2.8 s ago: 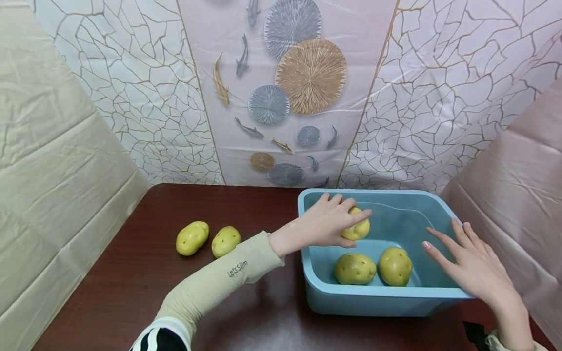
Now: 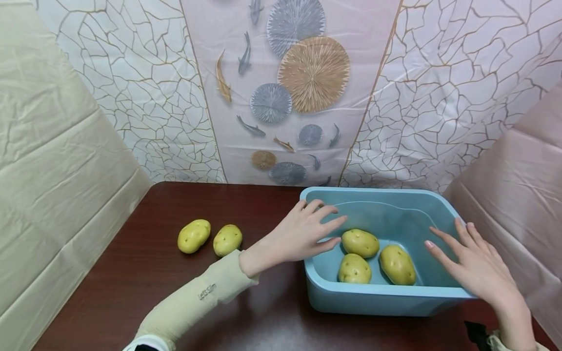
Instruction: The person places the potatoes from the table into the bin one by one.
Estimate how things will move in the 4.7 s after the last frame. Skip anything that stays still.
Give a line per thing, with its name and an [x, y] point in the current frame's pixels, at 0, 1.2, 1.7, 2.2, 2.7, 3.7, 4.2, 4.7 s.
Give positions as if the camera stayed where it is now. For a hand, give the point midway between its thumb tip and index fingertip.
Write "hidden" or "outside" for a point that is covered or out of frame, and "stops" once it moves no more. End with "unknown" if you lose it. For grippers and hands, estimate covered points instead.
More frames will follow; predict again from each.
left hand: [347, 228] [325, 241] [316, 243] [302, 243] [284, 251] [259, 257] [249, 252] [243, 245]

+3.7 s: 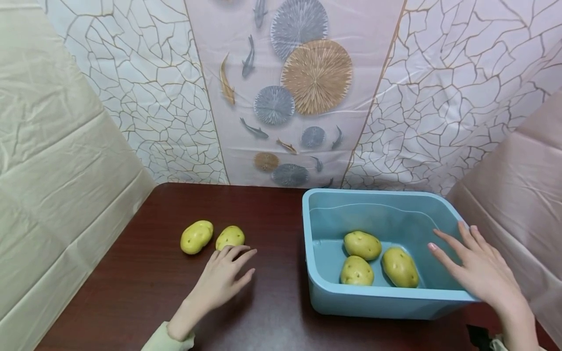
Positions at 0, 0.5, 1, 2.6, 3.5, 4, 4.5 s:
left hand: [261, 258] [252, 254] [245, 247] [249, 238] stops

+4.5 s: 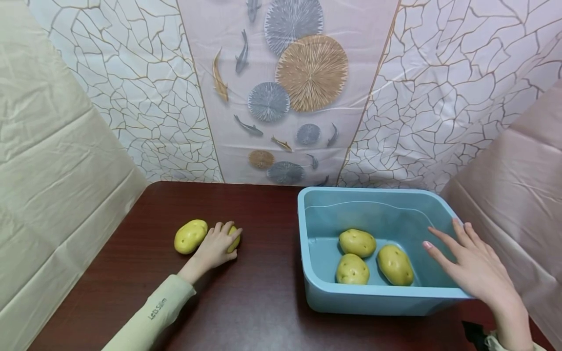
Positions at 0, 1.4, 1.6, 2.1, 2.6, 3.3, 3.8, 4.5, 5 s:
yellow potato: [227, 239] [229, 240] [229, 240] [234, 241] [242, 244] [252, 247] [256, 246] [264, 245] [271, 246]
left hand: [246, 239] [247, 239] [248, 238] [253, 240] [260, 243] [271, 247] [275, 247] [284, 246] [291, 247]

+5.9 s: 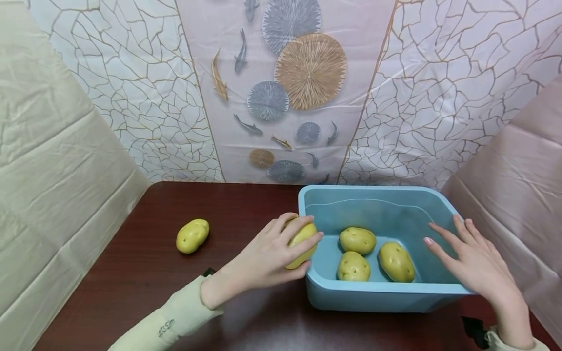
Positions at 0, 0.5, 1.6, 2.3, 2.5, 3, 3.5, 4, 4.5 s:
yellow potato: [299, 243] [312, 237] [333, 226] [342, 215] [345, 213] [348, 207] [352, 204] [355, 203] [357, 206]
left hand: [321, 246] [334, 241] [355, 234] [364, 221] [365, 218] [366, 212] [370, 211] [373, 210] [375, 212]

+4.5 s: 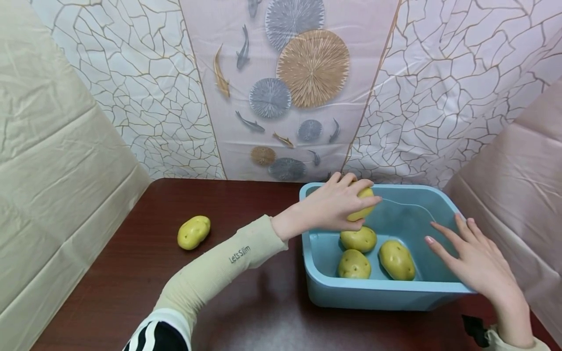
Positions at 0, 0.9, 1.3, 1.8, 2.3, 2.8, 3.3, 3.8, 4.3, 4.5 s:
yellow potato: [358, 204] [341, 224] [321, 247] stops
left hand: [376, 210] [376, 206] [373, 207] [373, 207] [368, 208] [360, 209] [350, 208] [339, 208] [330, 206] [327, 207]

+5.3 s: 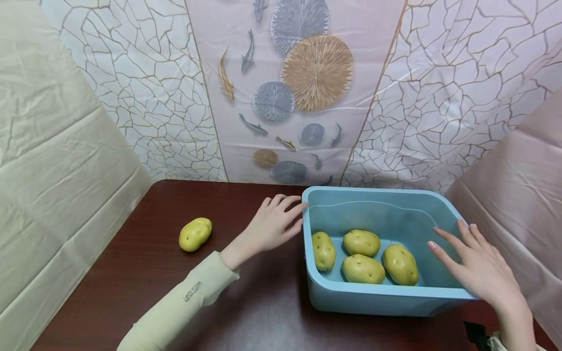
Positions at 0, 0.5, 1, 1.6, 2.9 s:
left hand: [310, 211] [299, 219] [286, 227] [276, 234] [247, 240]

